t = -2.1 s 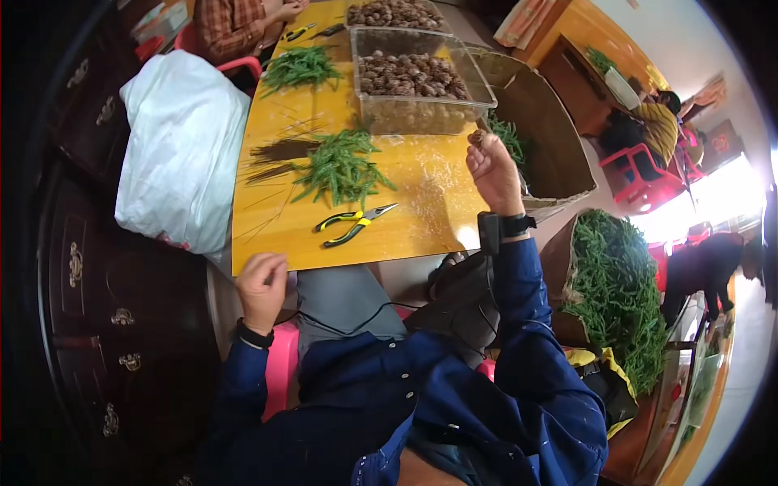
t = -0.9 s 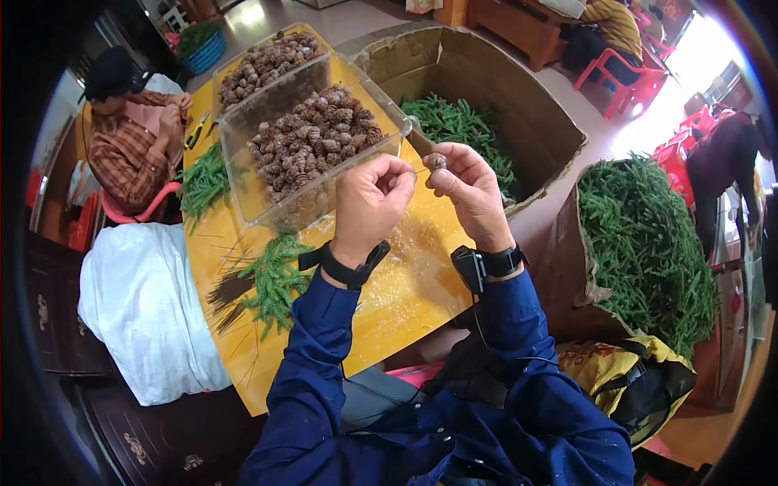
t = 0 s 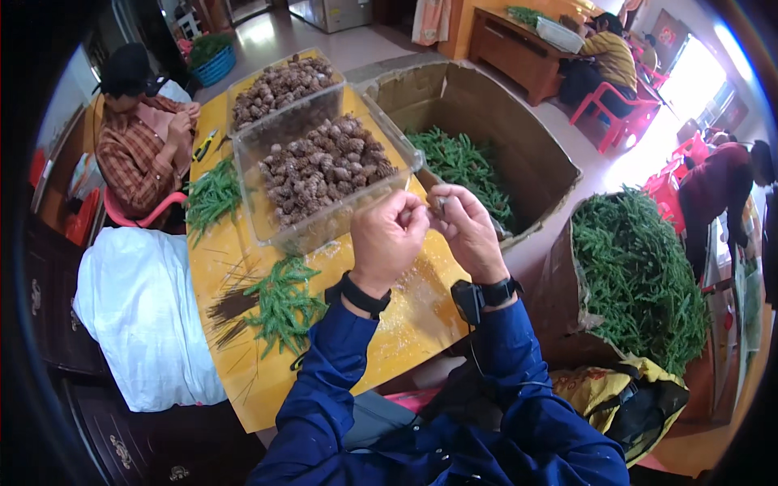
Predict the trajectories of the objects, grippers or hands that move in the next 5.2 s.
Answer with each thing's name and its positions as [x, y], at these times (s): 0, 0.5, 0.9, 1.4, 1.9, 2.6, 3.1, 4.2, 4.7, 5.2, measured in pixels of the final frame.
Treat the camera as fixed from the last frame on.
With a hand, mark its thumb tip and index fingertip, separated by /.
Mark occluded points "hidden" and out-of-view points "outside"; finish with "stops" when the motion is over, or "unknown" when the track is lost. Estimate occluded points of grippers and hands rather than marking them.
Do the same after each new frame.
small brown pine cone: [438, 205] [446, 205] [442, 223] [447, 221] [449, 219] [452, 255] [435, 252] [423, 226] stops
thin brown wire: [428, 199] [433, 202] [429, 214] [433, 213] [433, 213] [429, 231] [426, 243] [415, 221] stops
left hand: [422, 209]/[420, 212] [427, 202]/[428, 204] [419, 209]/[416, 209] [431, 215]/[424, 215] [423, 210]/[418, 211] [439, 253]/[449, 226] [422, 243]/[421, 229] [405, 217]/[397, 215] [414, 231]/[412, 222] [418, 222]/[423, 217]
right hand: [452, 198]/[437, 190] [464, 196]/[456, 189] [456, 212]/[451, 209] [461, 213]/[451, 207] [464, 205]/[454, 204] [462, 236]/[448, 239] [437, 237]/[427, 241] [421, 221]/[416, 218] [427, 219]/[421, 222] [437, 223]/[428, 223]

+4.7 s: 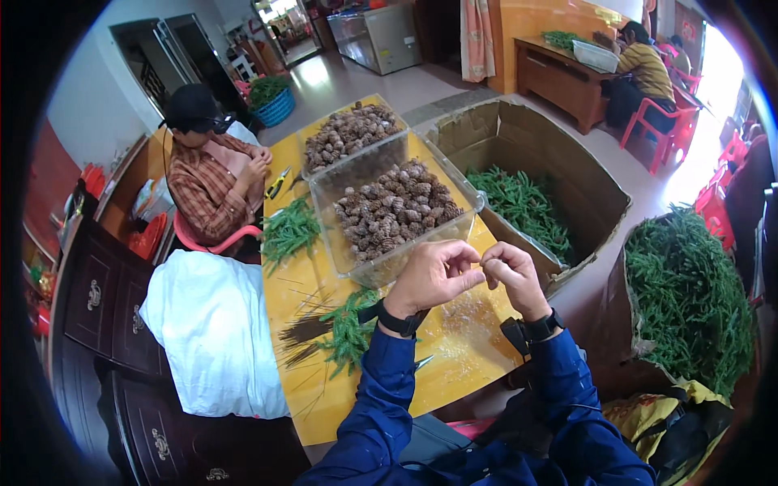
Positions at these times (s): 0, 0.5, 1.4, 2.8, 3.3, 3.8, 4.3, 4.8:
left hand: [476, 271]/[475, 264] [479, 264]/[484, 259] [473, 255]/[473, 251] [473, 261]/[481, 252] [475, 268]/[478, 262] [476, 267]/[477, 264] [479, 265]/[481, 264] [470, 256]/[472, 257]

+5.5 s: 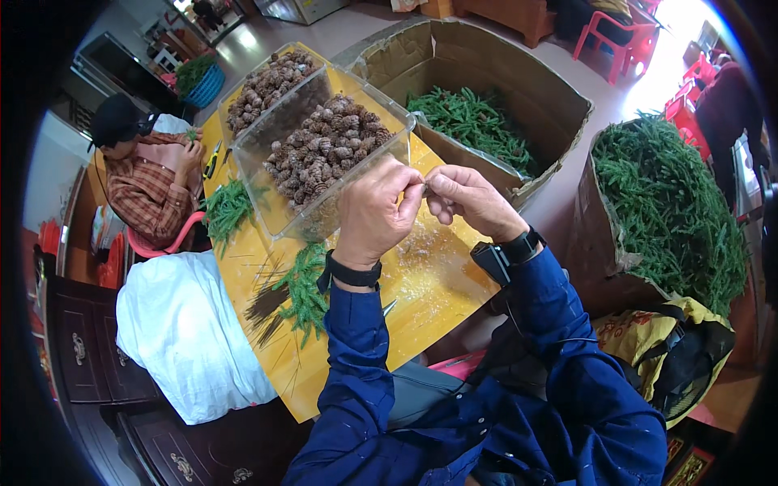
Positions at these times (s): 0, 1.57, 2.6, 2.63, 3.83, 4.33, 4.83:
left hand: [413, 183]/[414, 182] [411, 171]/[415, 174] [415, 182]/[415, 182] [414, 182]/[414, 182] [415, 181]/[418, 183] [290, 259]/[287, 261] [304, 254]/[296, 253]
right hand: [434, 181]/[427, 191] [429, 172]/[419, 170] [442, 154]/[432, 163] [441, 155]/[431, 164] [439, 161]/[428, 171] [427, 167]/[414, 176] [419, 177]/[408, 180]

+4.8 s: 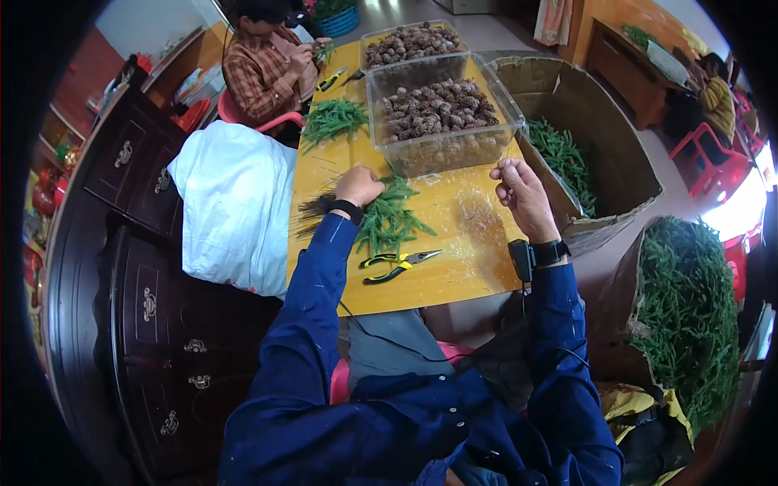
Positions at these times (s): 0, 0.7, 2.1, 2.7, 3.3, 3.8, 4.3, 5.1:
small brown pine cone: [504, 175] [496, 177] hidden hidden hidden hidden [484, 185] hidden
green pine sprig: hidden [451, 181] [486, 182] [477, 186] [473, 193] [472, 197] [469, 206] [468, 194]
left hand: [381, 186]/[373, 183] [425, 168]/[425, 162] [463, 173]/[471, 157] [465, 184]/[465, 177] [459, 187]/[459, 185] [455, 188]/[455, 184] [450, 194]/[451, 189] [451, 183]/[450, 179]
right hand: [510, 165]/[500, 164] [505, 173]/[496, 167] [502, 178]/[492, 161] [482, 186]/[477, 174] [476, 193]/[473, 183] [495, 181]/[480, 180] [494, 182]/[487, 174] [486, 191]/[476, 179]

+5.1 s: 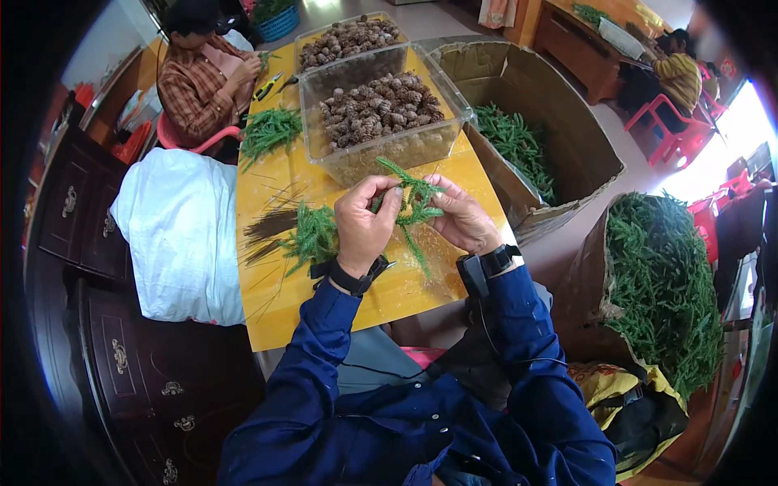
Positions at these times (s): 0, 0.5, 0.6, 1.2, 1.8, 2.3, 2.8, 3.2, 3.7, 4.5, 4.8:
green pine sprig: [416, 200] [420, 198] [422, 199] [422, 197] [419, 191] [427, 200] [423, 196] [423, 199] [426, 206] [424, 210] [421, 219]
left hand: [396, 191]/[394, 186] [402, 186]/[401, 180] [402, 189]/[401, 183] [402, 187]/[400, 182] [391, 184]/[389, 177] [404, 190]/[405, 184] [398, 189]/[400, 187] [405, 193]/[406, 195] [406, 198]/[404, 200] [405, 205]/[412, 189] [408, 208]/[410, 199]
right hand: [435, 195]/[423, 181] [437, 191]/[425, 177] [441, 190]/[428, 176] [440, 191]/[426, 176] [448, 183]/[435, 170] [438, 194]/[425, 181] [439, 186]/[428, 174] [429, 189]/[425, 181] [422, 196]/[422, 191] [419, 199]/[415, 190] [420, 205]/[415, 195]

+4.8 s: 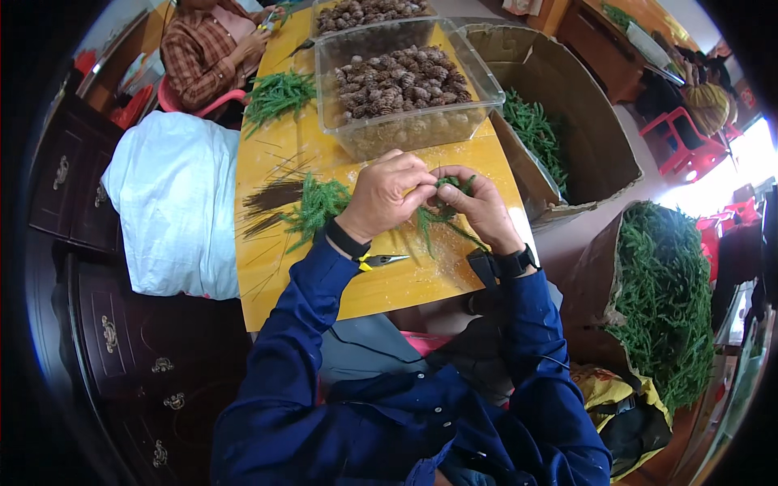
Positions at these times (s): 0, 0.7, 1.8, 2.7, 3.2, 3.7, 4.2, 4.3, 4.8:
small brown pine cone: hidden [439, 206] hidden [450, 204] [447, 215] [449, 223] [452, 228] [453, 229] [450, 219]
green pine sprig: [438, 204] [438, 206] [439, 205] [446, 206] [441, 213] [440, 225] [447, 232] [448, 232] [447, 207]
left hand: [425, 191]/[428, 181] [430, 190]/[435, 183] [428, 187]/[420, 186] [431, 187]/[432, 186] [432, 195]/[437, 193] [428, 210]/[435, 202] [435, 213]/[439, 208] [434, 217]/[436, 212] [429, 200]/[430, 199]
right hand: [438, 189]/[432, 177] [438, 191]/[435, 187] [435, 200]/[436, 187] [448, 180]/[442, 183] [451, 188]/[443, 192] [442, 203]/[436, 209] [447, 206]/[439, 211] [446, 208]/[439, 213] [444, 203]/[439, 195]

